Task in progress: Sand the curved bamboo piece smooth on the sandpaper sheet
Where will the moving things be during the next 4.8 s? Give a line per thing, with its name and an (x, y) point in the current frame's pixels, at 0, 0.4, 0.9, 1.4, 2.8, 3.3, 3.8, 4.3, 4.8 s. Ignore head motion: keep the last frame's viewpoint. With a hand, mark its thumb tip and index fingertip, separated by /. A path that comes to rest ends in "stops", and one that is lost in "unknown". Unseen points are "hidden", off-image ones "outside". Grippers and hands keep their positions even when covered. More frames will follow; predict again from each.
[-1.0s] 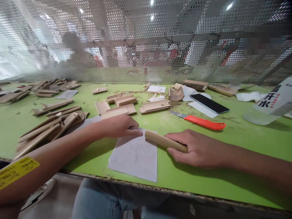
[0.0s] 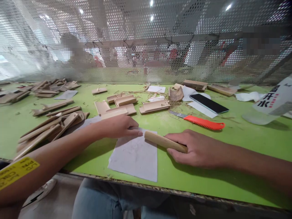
curved bamboo piece: (165, 142) (165, 139) (166, 146) (166, 141) (163, 140) (164, 145) (164, 136) (164, 151) (164, 136)
right hand: (170, 151)/(177, 152) (170, 151)/(178, 152) (170, 154)/(177, 155) (171, 153)/(177, 154) (167, 150)/(169, 152) (167, 150)/(166, 150) (171, 153)/(179, 155) (171, 156)/(170, 157) (171, 153)/(176, 154)

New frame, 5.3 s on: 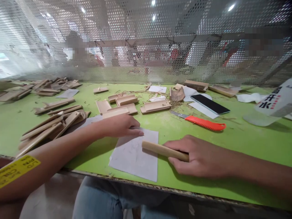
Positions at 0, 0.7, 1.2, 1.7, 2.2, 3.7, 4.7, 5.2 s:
curved bamboo piece: (165, 151) (166, 144) (167, 141) (167, 142) (166, 140) (166, 137) (166, 134) (166, 146)
right hand: (173, 156)/(180, 157) (175, 152)/(183, 154) (176, 151)/(181, 153) (174, 152)/(181, 154) stops

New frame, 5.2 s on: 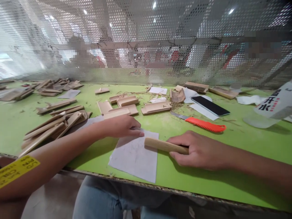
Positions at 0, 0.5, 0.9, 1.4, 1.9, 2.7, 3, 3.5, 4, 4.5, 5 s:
curved bamboo piece: (166, 146) (167, 137) (168, 148) (166, 137) (166, 149) (167, 142) (166, 145) (167, 147) (169, 136) (167, 150) (168, 138)
right hand: (173, 151)/(181, 153) (172, 152)/(173, 153) (174, 153)/(180, 155) (173, 153)/(179, 153) (173, 156)/(180, 156) (173, 153)/(182, 154) (172, 153)/(179, 154) (176, 154)/(181, 155) (175, 151)/(181, 152) (176, 154)/(184, 154) (175, 152)/(182, 152)

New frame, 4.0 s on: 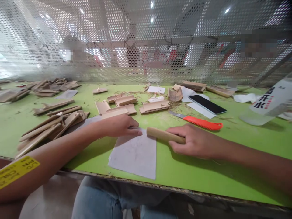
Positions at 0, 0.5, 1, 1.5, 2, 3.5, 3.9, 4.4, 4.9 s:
curved bamboo piece: (166, 136) (164, 149) (165, 138) (164, 146) (166, 142) (163, 138) (165, 136) (163, 147) (164, 136)

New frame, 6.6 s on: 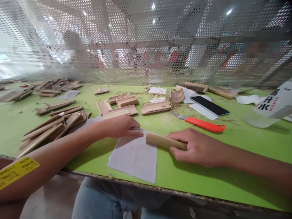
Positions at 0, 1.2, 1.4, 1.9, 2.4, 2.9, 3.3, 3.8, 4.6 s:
curved bamboo piece: (166, 142) (167, 142) (166, 142) (165, 148) (166, 146) (166, 138) (167, 144) (166, 139) (165, 153)
right hand: (172, 151)/(180, 152) (173, 152)/(181, 153) (173, 152)/(181, 153) (173, 154)/(182, 154) (174, 155)/(183, 155) (174, 154)/(181, 154) (174, 153)/(182, 153) (174, 153)/(182, 153) (173, 157)/(182, 157)

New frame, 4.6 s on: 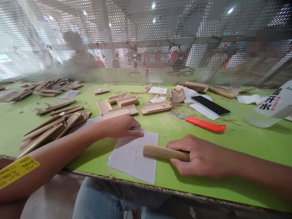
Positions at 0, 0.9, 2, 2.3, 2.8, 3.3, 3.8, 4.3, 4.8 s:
curved bamboo piece: (166, 153) (167, 149) (169, 136) (168, 134) (167, 146) (169, 136) (167, 143) (168, 142) (166, 140)
right hand: (175, 157)/(184, 157) (176, 153)/(182, 155) (175, 149)/(183, 150) (175, 148)/(182, 148) (175, 153)/(184, 152) (175, 149)/(181, 148) (175, 153)/(184, 154) (175, 153)/(185, 153) (174, 152)/(182, 152)

